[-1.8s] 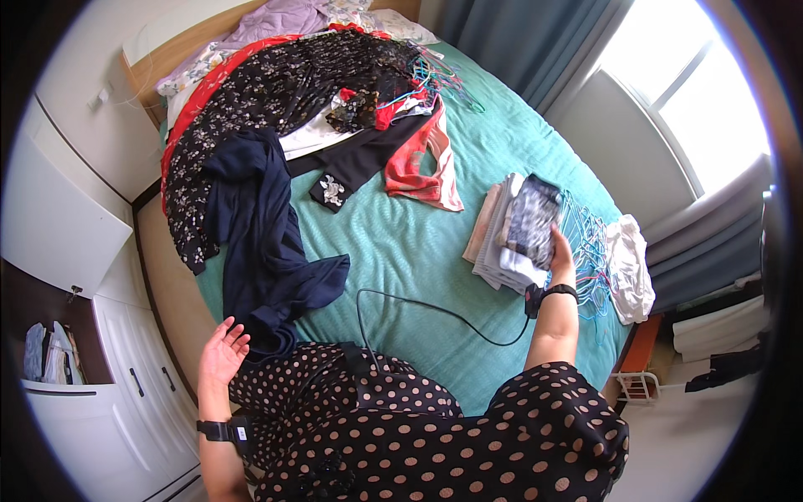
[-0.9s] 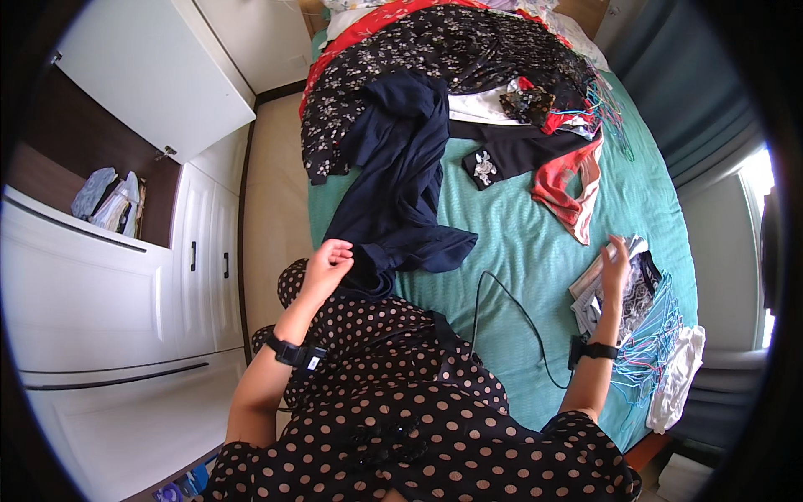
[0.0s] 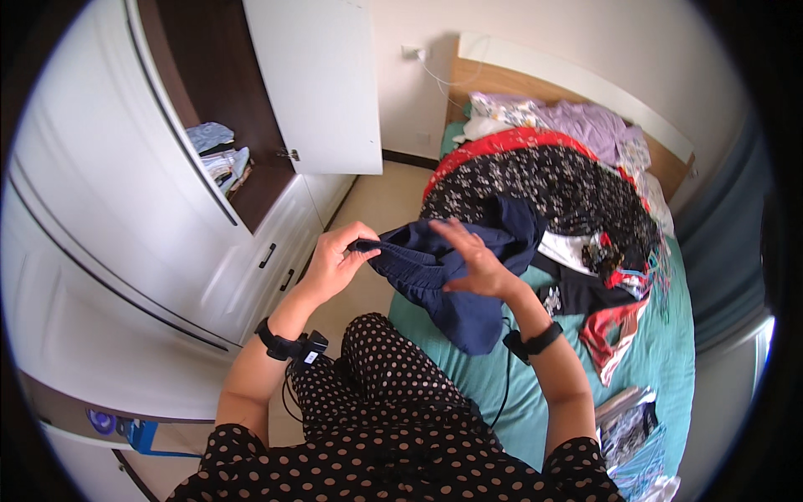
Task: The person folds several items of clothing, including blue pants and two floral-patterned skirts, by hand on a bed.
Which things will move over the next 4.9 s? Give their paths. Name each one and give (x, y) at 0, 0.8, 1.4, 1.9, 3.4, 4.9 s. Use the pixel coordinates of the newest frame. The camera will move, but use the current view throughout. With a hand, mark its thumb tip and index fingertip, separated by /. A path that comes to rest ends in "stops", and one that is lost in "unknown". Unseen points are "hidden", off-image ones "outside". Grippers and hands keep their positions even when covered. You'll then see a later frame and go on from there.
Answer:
navy blue pants: (452, 276) (200, 152) (177, 170) (224, 166) (232, 192) (278, 187)
right hand: (448, 281)/(437, 223) outside outside outside (286, 101)/(288, 92) outside/(343, 5)

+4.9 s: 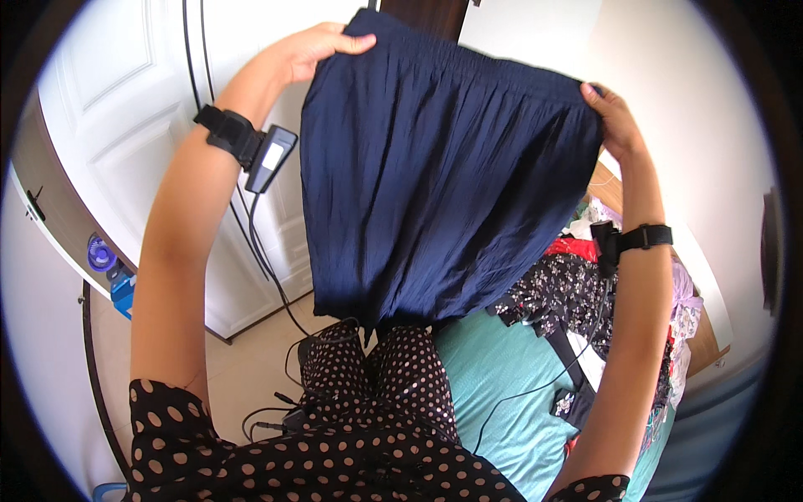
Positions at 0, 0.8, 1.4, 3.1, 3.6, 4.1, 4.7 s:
navy blue pants: (433, 182) (433, 183) (440, 182) (583, 194) (556, 209) (551, 259) (549, 386)
left hand: (378, 40)/(381, 41) (477, 42)/(484, 55) (488, 68)/(496, 62) (440, 298)/(437, 288) (400, 235)/(384, 230) (359, 187)/(356, 183) (413, 221)/(413, 220)
right hand: (582, 79)/(571, 82) (484, 52)/(486, 47) (492, 99)/(497, 32) unknown

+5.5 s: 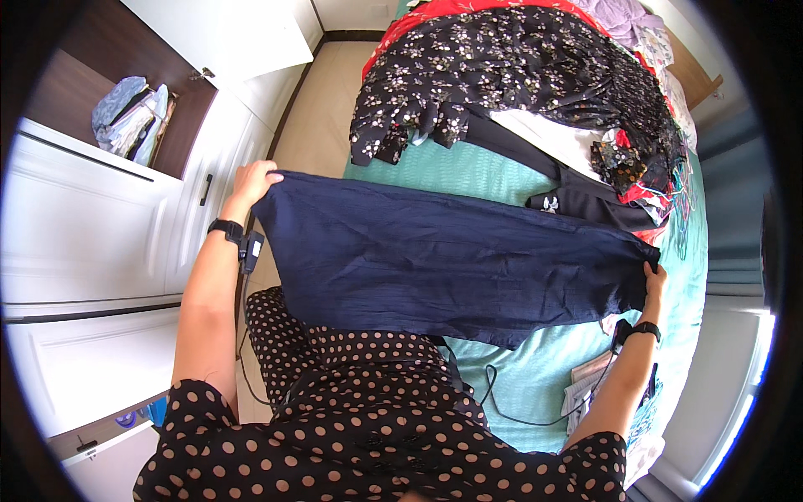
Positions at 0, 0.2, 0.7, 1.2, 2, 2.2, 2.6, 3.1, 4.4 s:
navy blue pants: (458, 264) (456, 256) (478, 245) (478, 246) (435, 231) (428, 229) (433, 234) (427, 231) (497, 246)
left hand: (277, 175)/(269, 171) (285, 151)/(278, 149) (348, 151)/(353, 130) (417, 313)/(447, 304) (331, 266)/(323, 269) (331, 229)/(327, 236) (344, 211)/(356, 224) (335, 218)/(336, 224) (392, 287)/(392, 265)
right hand: (640, 254)/(644, 257) (653, 257)/(655, 261) (647, 246)/(659, 241) (504, 203)/(507, 173) (458, 241)/(452, 209) (459, 242)/(453, 209) (463, 250)/(458, 216) (464, 250)/(459, 217) (464, 245)/(473, 229)

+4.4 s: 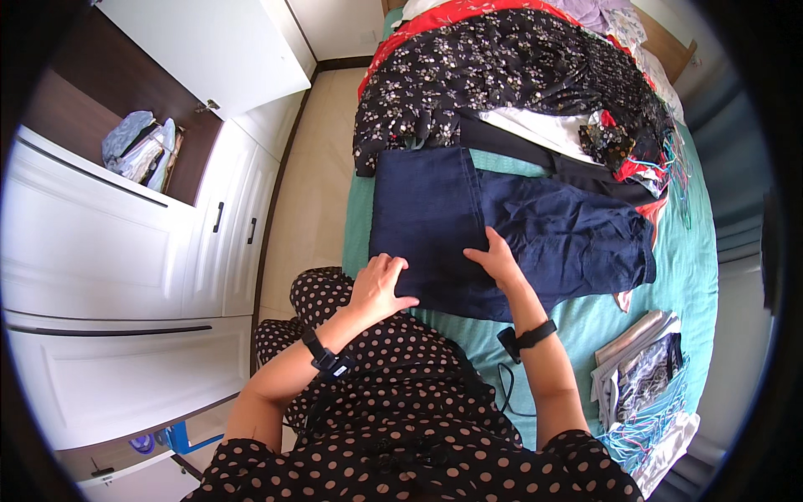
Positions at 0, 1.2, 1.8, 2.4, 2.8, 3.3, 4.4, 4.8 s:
navy blue pants: (502, 235) (503, 247) (509, 245) (500, 246) (473, 242) (466, 238) (434, 238) (419, 233)
left hand: (404, 288)/(402, 265) (359, 265)/(353, 243) (359, 267)/(357, 249) (355, 266)/(353, 249) (361, 266)/(358, 247) (244, 341)/(246, 339) (250, 316)/(256, 324) (377, 246)/(368, 235)
right hand: (470, 238)/(477, 224) (634, 252)/(631, 259) (640, 268)/(635, 260) (611, 239)/(621, 220) (517, 280)/(515, 241) (501, 284)/(501, 247) (473, 211)/(485, 189) (415, 283)/(406, 255)

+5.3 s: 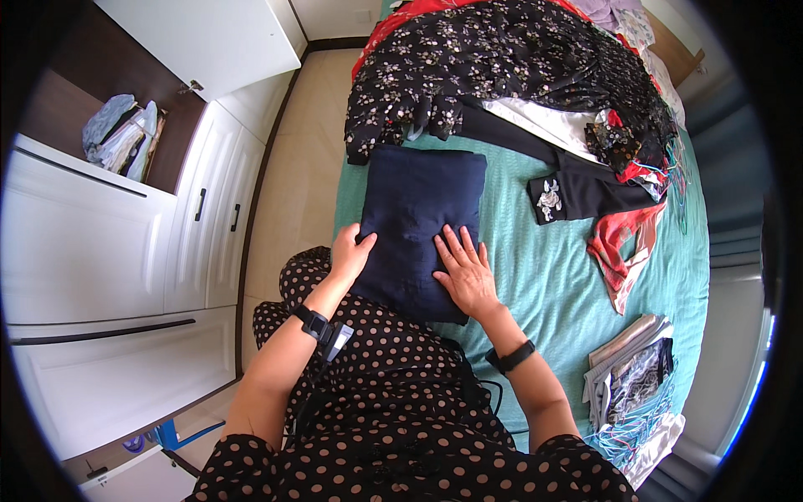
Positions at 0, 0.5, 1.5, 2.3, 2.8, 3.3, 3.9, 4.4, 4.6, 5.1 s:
navy blue pants: (418, 228) (420, 229) (470, 236) (465, 237) (469, 239) (473, 236) (476, 232) (441, 229) (429, 228) (431, 232)
left hand: (374, 232)/(365, 227) (384, 225)/(376, 222) (478, 281)/(492, 252) (502, 265)/(504, 232) (513, 273)/(520, 235) (513, 280)/(517, 243) (503, 252)/(505, 236) (379, 186)/(419, 193) (384, 197)/(402, 199) (372, 225)/(362, 219)
right hand: (438, 270)/(439, 235) (452, 272)/(455, 236) (528, 198)/(528, 179) (543, 198)/(548, 176) (555, 234)/(570, 209) (579, 236)/(589, 222) (584, 240)/(580, 227) (418, 250)/(421, 212) (423, 273)/(416, 239) (486, 240)/(494, 226)

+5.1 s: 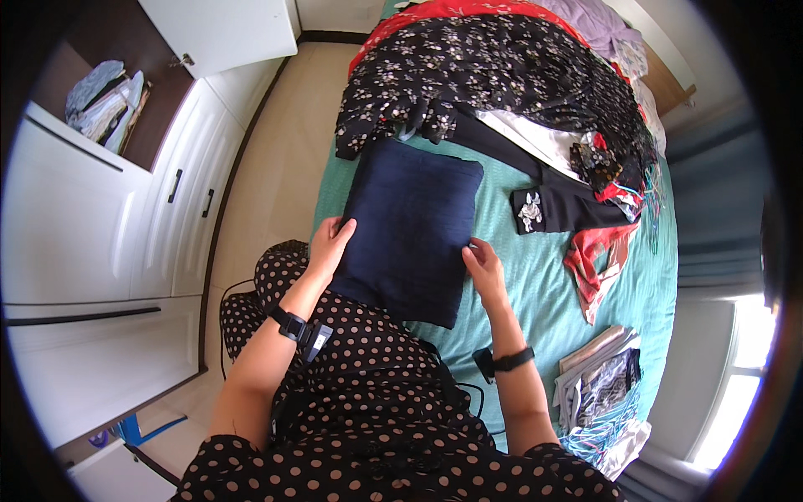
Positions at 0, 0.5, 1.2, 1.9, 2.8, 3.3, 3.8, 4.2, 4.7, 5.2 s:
navy blue pants: (408, 232) (427, 265) (619, 370) (600, 371) (604, 378) stops
black dress with small white flowers: (502, 69) (502, 69) (502, 69) (502, 69) (502, 69) (502, 69) (502, 69) (502, 69) (499, 72) (468, 96)
left hand: (351, 221)/(340, 214) (385, 244)/(390, 226) (606, 362)/(610, 331) (415, 274)/(416, 261) (383, 254)/(398, 270) (382, 266)/(390, 287) (378, 269)/(383, 293) (378, 269)/(382, 292) (374, 270)/(379, 293) (382, 260)/(386, 283)
right hand: (466, 243)/(473, 231) (471, 255)/(468, 238) (632, 409)/(640, 396) (599, 370)/(617, 365) (602, 197)/(601, 186) (608, 138)/(619, 140) (611, 129)/(616, 136) (618, 132)/(620, 137) (604, 133)/(602, 138) (497, 198)/(505, 204)

